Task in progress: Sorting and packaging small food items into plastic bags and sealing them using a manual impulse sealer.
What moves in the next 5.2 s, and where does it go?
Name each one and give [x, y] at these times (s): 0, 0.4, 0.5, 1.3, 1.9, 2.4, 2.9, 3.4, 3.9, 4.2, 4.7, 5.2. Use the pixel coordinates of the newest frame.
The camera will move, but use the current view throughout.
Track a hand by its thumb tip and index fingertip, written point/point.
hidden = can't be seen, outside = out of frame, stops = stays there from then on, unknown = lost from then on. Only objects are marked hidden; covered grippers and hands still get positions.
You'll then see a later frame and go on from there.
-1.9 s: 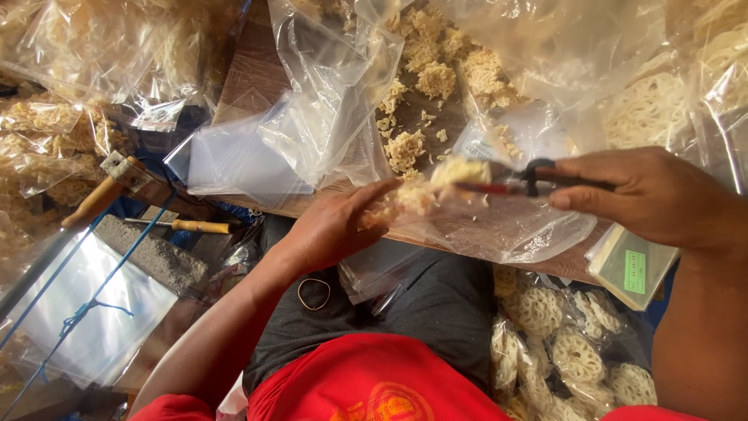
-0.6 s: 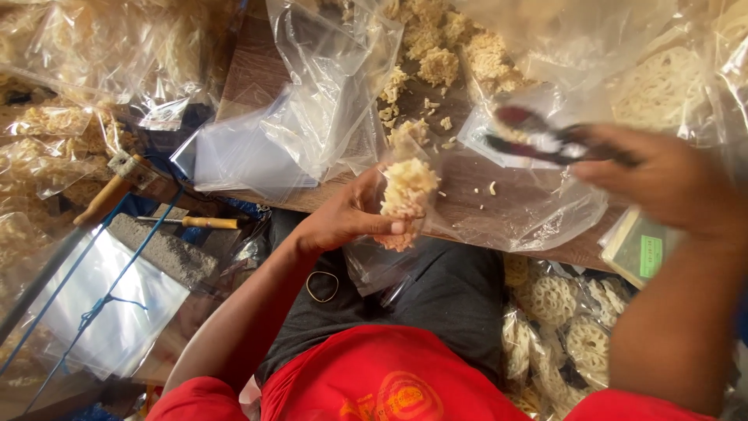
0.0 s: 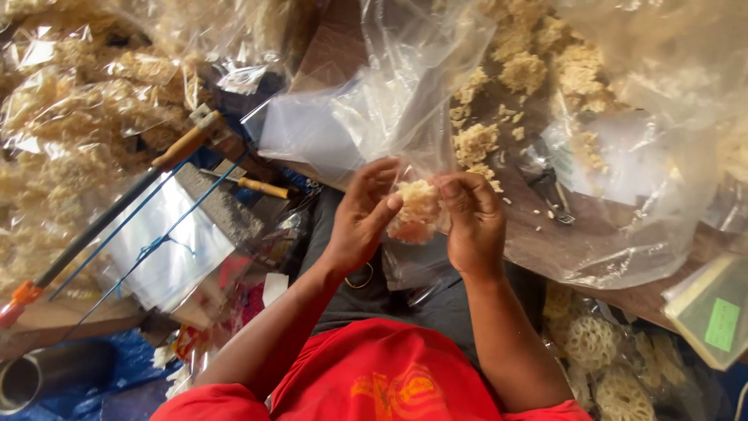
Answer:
small clear bag with rice crackers: [415, 208] [323, 213] [311, 223] [172, 255] [144, 261] [142, 260] [162, 257] [29, 230] outside hidden hidden hidden
pale rice cracker cluster: [417, 196] [327, 200] [310, 208] [166, 247] [129, 249] [125, 246] [156, 247] hidden hidden hidden hidden hidden
left hand: [411, 205]/[402, 163] [289, 192]/[293, 195] [262, 199]/[266, 205] [134, 266]/[130, 260] [69, 274]/[60, 286] [65, 271]/[56, 285] [186, 269]/[154, 271] outside [56, 204]/[50, 188] outside [241, 327]/[261, 303] [339, 161]/[330, 141]
right hand: [445, 185]/[438, 182] [353, 173]/[349, 177] [331, 175]/[329, 182] [170, 223]/[162, 220] [123, 206]/[149, 196] [121, 205]/[150, 197] [171, 197]/[189, 187] [351, 261]/[342, 248] [433, 296]/[423, 287] [420, 289]/[409, 283] [400, 323]/[394, 316] [419, 346]/[412, 333]

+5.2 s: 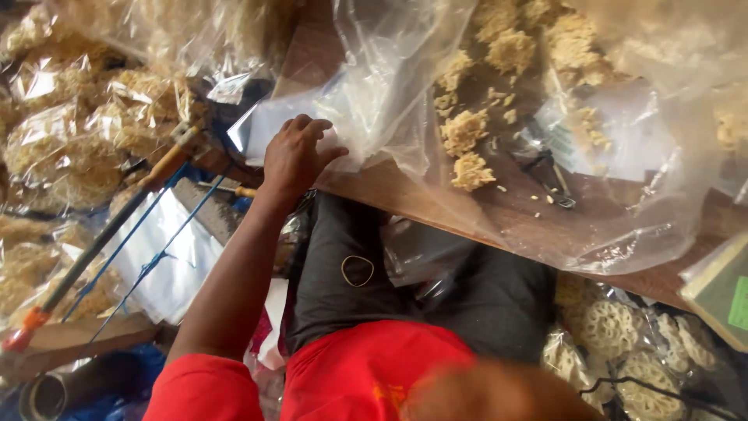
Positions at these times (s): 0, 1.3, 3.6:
left hand: [340, 146]/[330, 126] [339, 81]/[334, 85] [342, 102]/[345, 96]
right hand: [418, 319]/[412, 307] outside outside

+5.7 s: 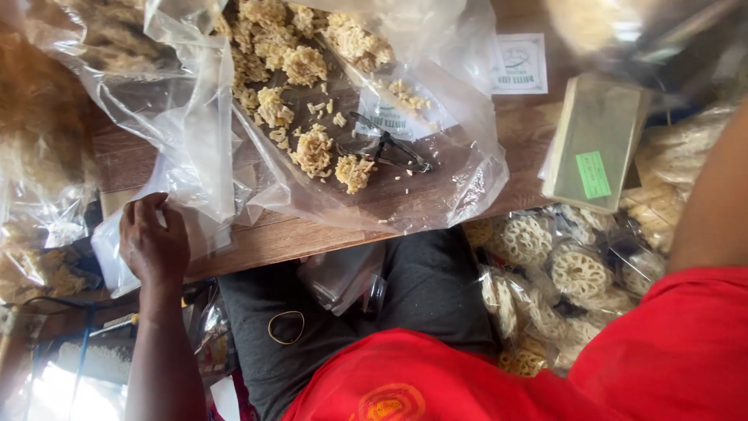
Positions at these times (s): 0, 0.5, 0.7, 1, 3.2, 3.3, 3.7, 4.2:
large clear sack of rice crackers: [327, 76] [327, 76] [327, 76] [314, 81] hidden hidden [358, 94] hidden
left hand: [164, 211]/[163, 201] [177, 209]/[169, 198] [157, 212]/[154, 201] [86, 98]/[73, 109] unknown

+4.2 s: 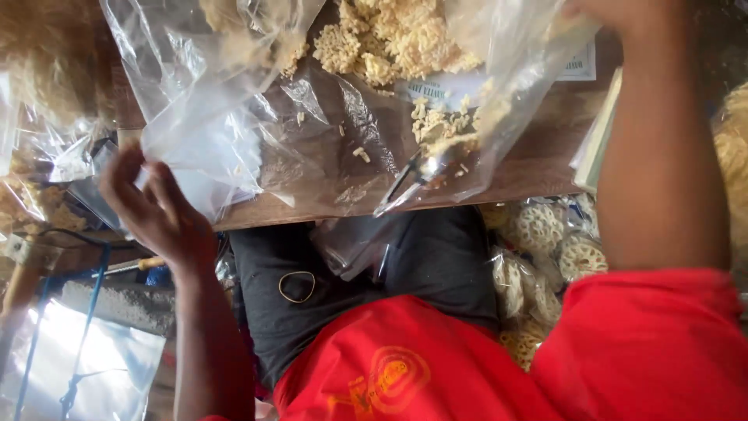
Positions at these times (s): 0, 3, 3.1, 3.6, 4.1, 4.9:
small metal tongs: [411, 178] [411, 178] [411, 178] [327, 278] [351, 265] [415, 274]
left hand: [153, 162]/[136, 146] [207, 243]/[172, 172] outside/[280, 389] [207, 252]/[196, 236] [211, 237]/[190, 203] [212, 232]/[205, 223]

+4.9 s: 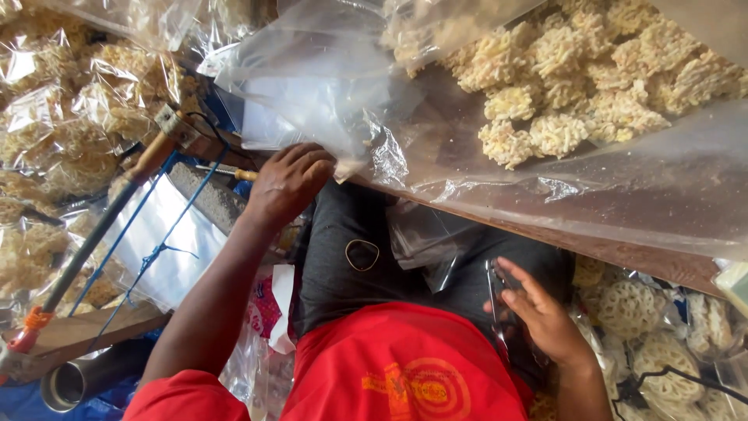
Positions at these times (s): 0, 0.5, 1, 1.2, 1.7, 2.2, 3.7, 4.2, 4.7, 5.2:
small metal tongs: [503, 306] [522, 294] [716, 160] [744, 165] [631, 267] [630, 245] [479, 319] [472, 304] [527, 304] [534, 296]
large clear sack of rice crackers: [567, 82] [567, 82] [526, 13] [548, 13] [619, 47] [709, 45] [630, 87] stops
left hand: [331, 174]/[331, 163] [348, 179]/[337, 160] [354, 101]/[330, 62] [343, 122]/[320, 75] [331, 19]/outside outside [355, 371]/[326, 370] [287, 88]/[258, 56] [282, 68]/[276, 57] [356, 64]/[358, 64]
right hand: [507, 298]/[499, 263] [521, 282]/[556, 211] outside/[725, 124] outside [639, 237]/[660, 184] [653, 222]/[667, 191] [504, 346]/[496, 329] [487, 336]/[480, 339] [529, 334]/[552, 298] [533, 325]/[555, 294]

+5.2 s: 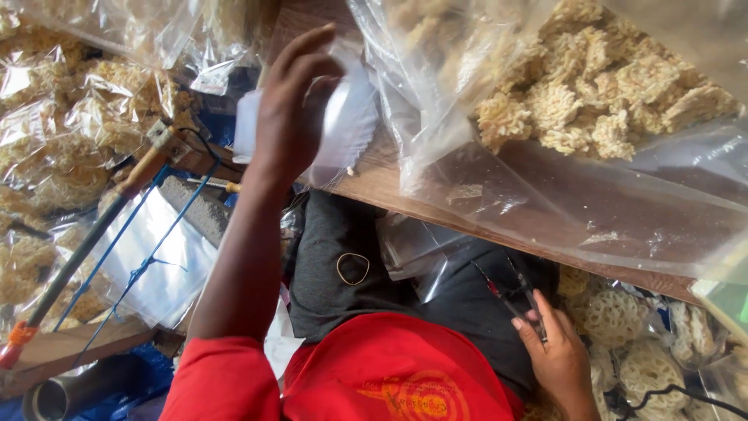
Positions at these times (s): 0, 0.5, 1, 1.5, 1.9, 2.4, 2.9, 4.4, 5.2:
small metal tongs: [518, 298] [524, 311] [588, 289] [675, 219] [569, 217] [564, 159] [666, 207] [685, 99] [711, 139]
small empty clear plastic bag: hidden [379, 291] [377, 297] [381, 248] [474, 218] [457, 235] [447, 273] [387, 244] [401, 169]
pale rice cracker cluster: hidden hidden hidden hidden hidden hidden hidden [618, 61] [657, 71]
left hand: [338, 77]/[340, 77] [383, 250]/[396, 236] [378, 261]/[385, 269] [396, 182]/[397, 189] [431, 193]/[432, 169] [458, 259]/[457, 200] [406, 270]/[404, 257] [379, 190]/[395, 200] [392, 167]/[391, 169]
right hand: [518, 326]/[538, 295] [546, 356]/[511, 310] [584, 314]/[585, 240] [665, 269]/[675, 202] [570, 249]/[587, 193] [514, 192]/[554, 173] [589, 205]/[658, 206] [677, 119]/[739, 75] [705, 159]/[746, 113]

